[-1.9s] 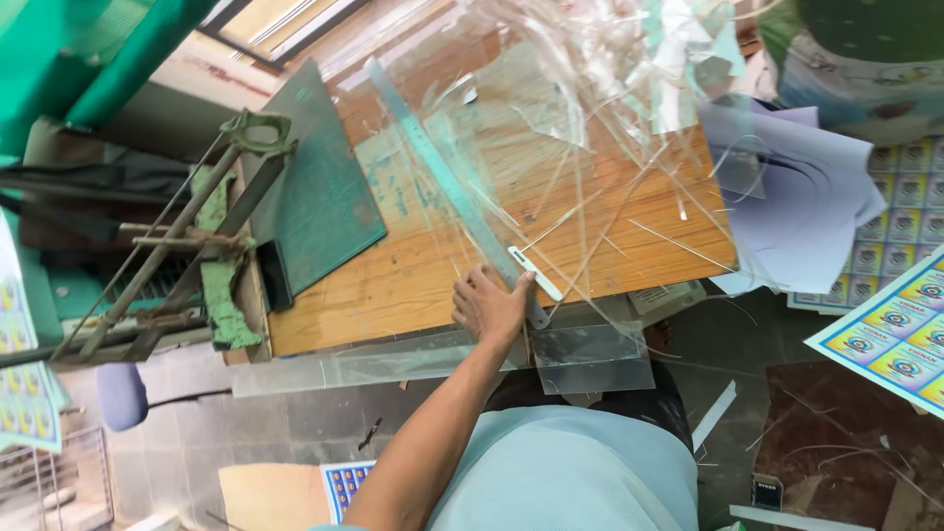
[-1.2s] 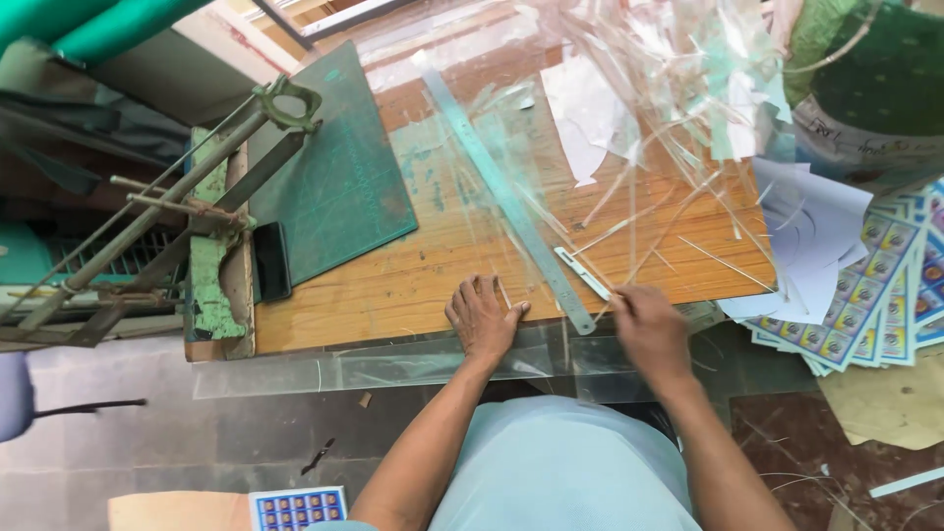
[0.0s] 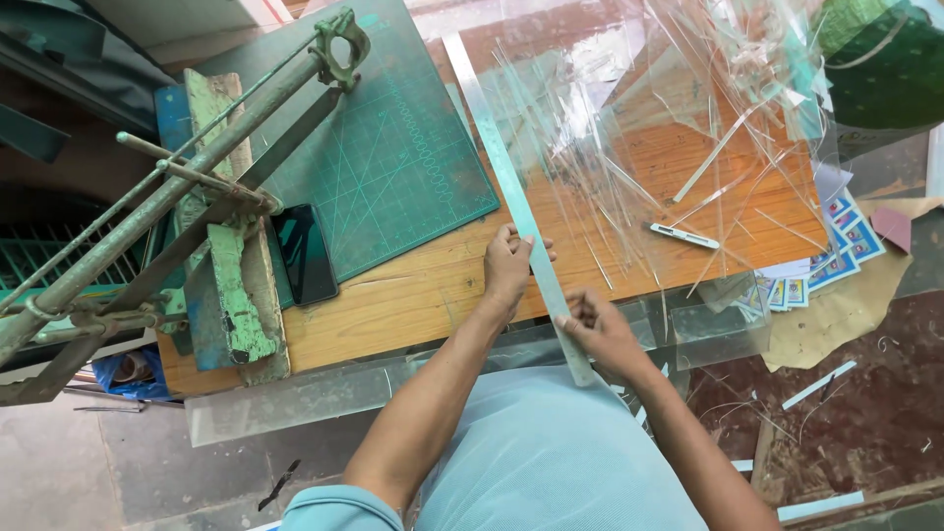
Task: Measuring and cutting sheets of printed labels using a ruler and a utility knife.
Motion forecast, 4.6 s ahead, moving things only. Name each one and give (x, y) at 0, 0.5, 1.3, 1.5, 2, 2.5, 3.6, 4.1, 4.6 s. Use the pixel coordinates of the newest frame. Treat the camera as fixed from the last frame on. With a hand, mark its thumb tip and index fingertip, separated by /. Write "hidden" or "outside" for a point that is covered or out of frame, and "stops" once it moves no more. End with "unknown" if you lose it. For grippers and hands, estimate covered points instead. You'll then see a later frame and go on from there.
long steel ruler: (518, 209) (604, 287) (625, 341) (615, 340) (656, 316) (650, 288) (655, 277) (665, 278) (641, 259)
left hand: (527, 235)/(532, 232) (623, 353)/(611, 335) (554, 252)/(559, 217) (563, 255)/(568, 206) (586, 227)/(603, 199) (595, 204)/(615, 163) (602, 165)/(606, 165) (607, 159)/(608, 155) (609, 152)/(615, 145)
right hand: (556, 325)/(559, 320) (575, 256)/(592, 220) (623, 363)/(627, 334) (610, 355)/(614, 326) (650, 347)/(658, 320) (648, 314)/(652, 284) (651, 302)/(661, 273) (662, 310)/(670, 283) (637, 283)/(646, 256)

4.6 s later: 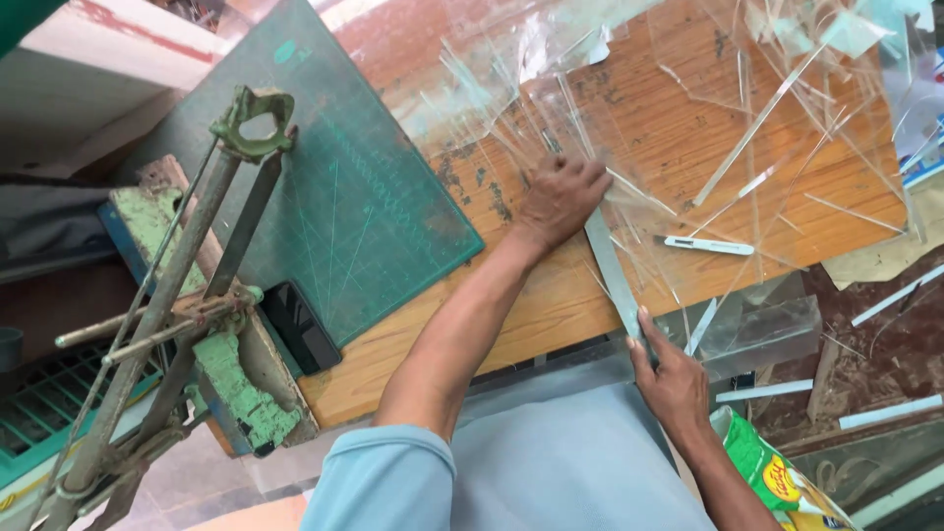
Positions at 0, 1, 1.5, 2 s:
long steel ruler: (631, 322) (712, 248) (653, 94) (625, 98)
clear plastic offcut strips: (558, 148) (347, 246) (322, 411) (331, 398)
left hand: (595, 191)/(602, 181) (361, 269)/(366, 258) (341, 424)/(351, 435) (339, 402)/(346, 405)
right hand: (628, 345)/(641, 310) (699, 287)/(731, 240) (622, 90)/(618, 34) (571, 270)/(593, 268)

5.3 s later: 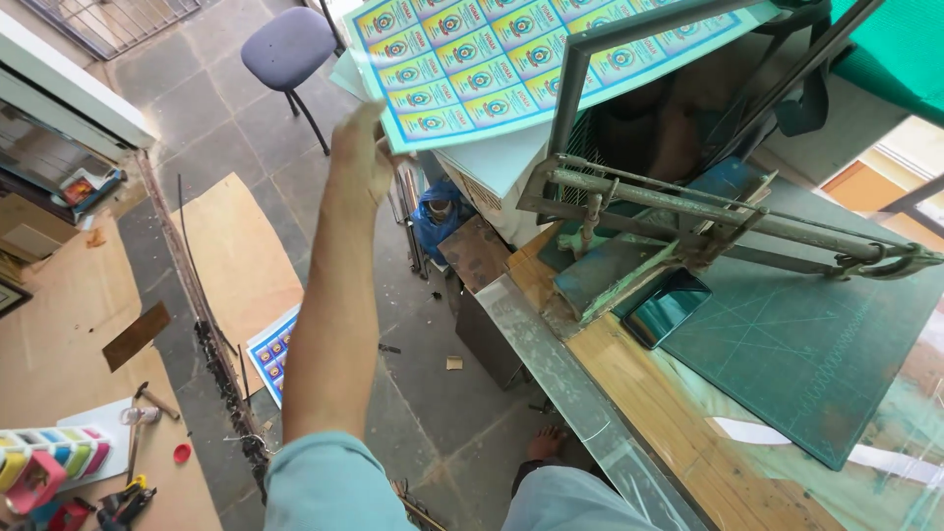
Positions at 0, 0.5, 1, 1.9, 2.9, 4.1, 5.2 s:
long steel ruler: outside outside outside outside outside (943, 524) outside
laminated sheet of yellow and blue labels: (538, 52) outside (527, 140) (723, 447) (768, 455) (900, 475) (901, 462)
left hand: (380, 102)/(391, 101) outside unknown

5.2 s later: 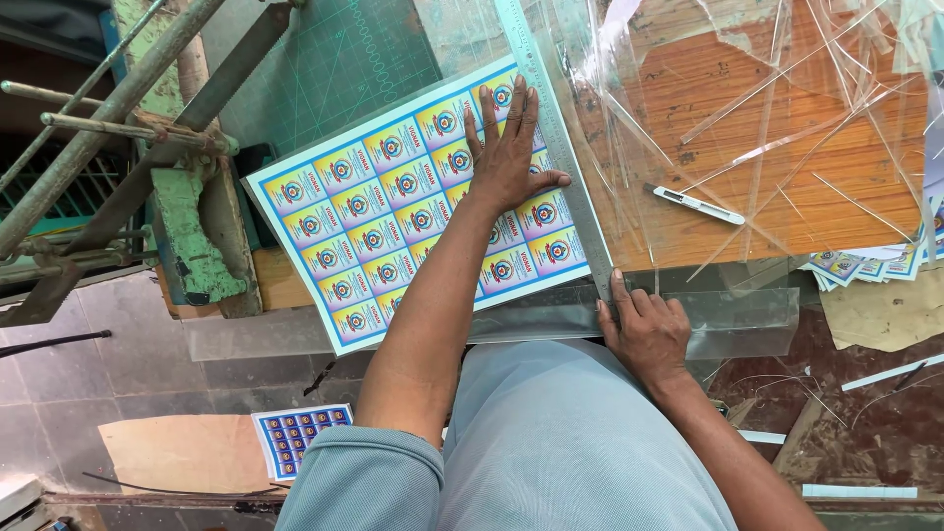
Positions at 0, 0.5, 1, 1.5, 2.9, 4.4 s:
long steel ruler: (558, 145) (557, 140) (559, 144) (552, 154) (551, 168) (551, 205)
white utility knife: (699, 205) (699, 205) (699, 205) (699, 205) (699, 205) (658, 223)
left hand: (573, 190)/(532, 94) (572, 184)/(532, 91) (574, 187)/(532, 92) (565, 189)/(522, 99) (560, 191)/(516, 102) (544, 206)/(504, 100)
right hand: (602, 304)/(616, 272) (600, 302)/(615, 269) (602, 304)/(615, 271) (601, 306)/(612, 272) (596, 305)/(606, 271) (654, 239)/(659, 227)

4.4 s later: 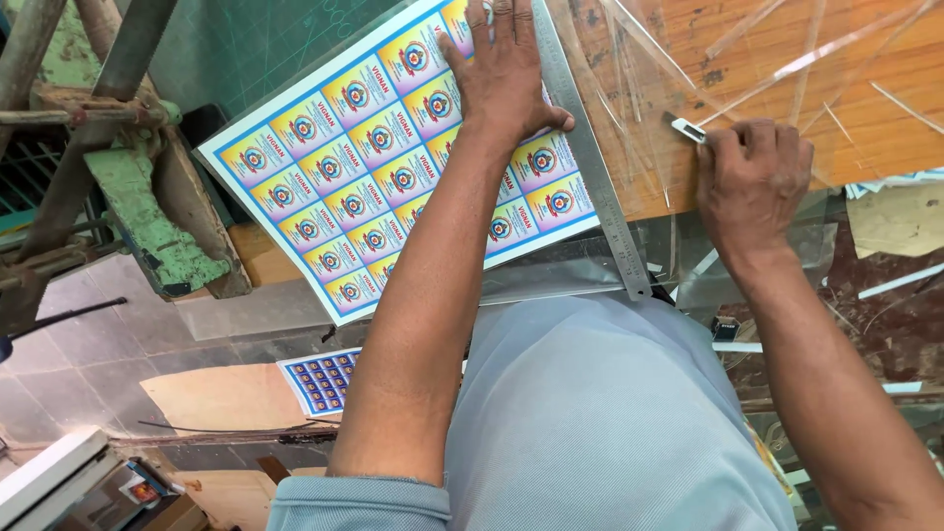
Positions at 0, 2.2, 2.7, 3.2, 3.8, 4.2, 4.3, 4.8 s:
long steel ruler: (578, 125) (538, 110) (535, 92) (540, 80) (568, 99) (559, 95) (558, 93) (548, 57)
white utility knife: (708, 140) hidden hidden hidden (666, 199) (667, 212) (674, 219) (642, 252)
laminated sheet of yellow and blue labels: (401, 162) (401, 162) (401, 162) (401, 162) (401, 162) (401, 162) (401, 162) (395, 139)
left hand: (571, 127)/outside (545, 126)/(500, 1) (547, 112)/(498, 17) (549, 97)/(503, 39) (558, 82)/(511, 42) (546, 75)/(503, 56) (548, 84)/(501, 15) (370, 240)/(308, 242)
right hand: (708, 160)/(715, 145) (549, 24)/(534, 22) (555, 86)/(550, 33) (577, 126)/(569, 80) (626, 217)/(615, 176) (634, 247)/(620, 203) (633, 252)/(625, 209) (611, 256)/(644, 240)

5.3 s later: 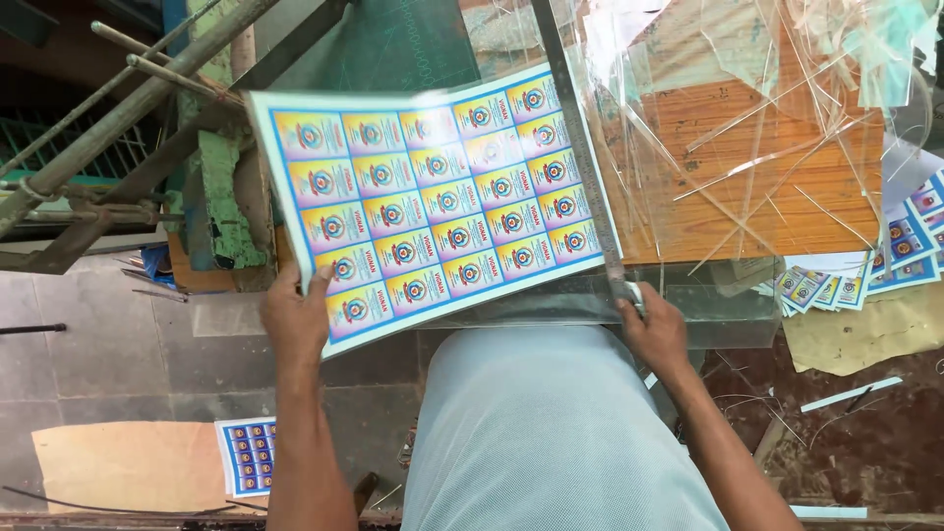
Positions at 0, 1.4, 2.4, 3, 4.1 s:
long steel ruler: (571, 115) (711, 113) (716, 139) stops
white utility knife: (634, 295) (755, 264) (756, 318) (828, 186) (857, 248)
laminated sheet of yellow and blue labels: (443, 202) (436, 146) (474, 156) (459, 167) (459, 167)
left hand: (326, 269)/(319, 270) (335, 69)/(310, 12) (574, 298)/(548, 235) (560, 298)/(534, 236) (559, 301)/(538, 237)
right hand: (619, 302)/(628, 292) (745, 260)/(747, 255) (746, 331)/(729, 306) (795, 192)/(792, 219) (813, 247)/(826, 280)

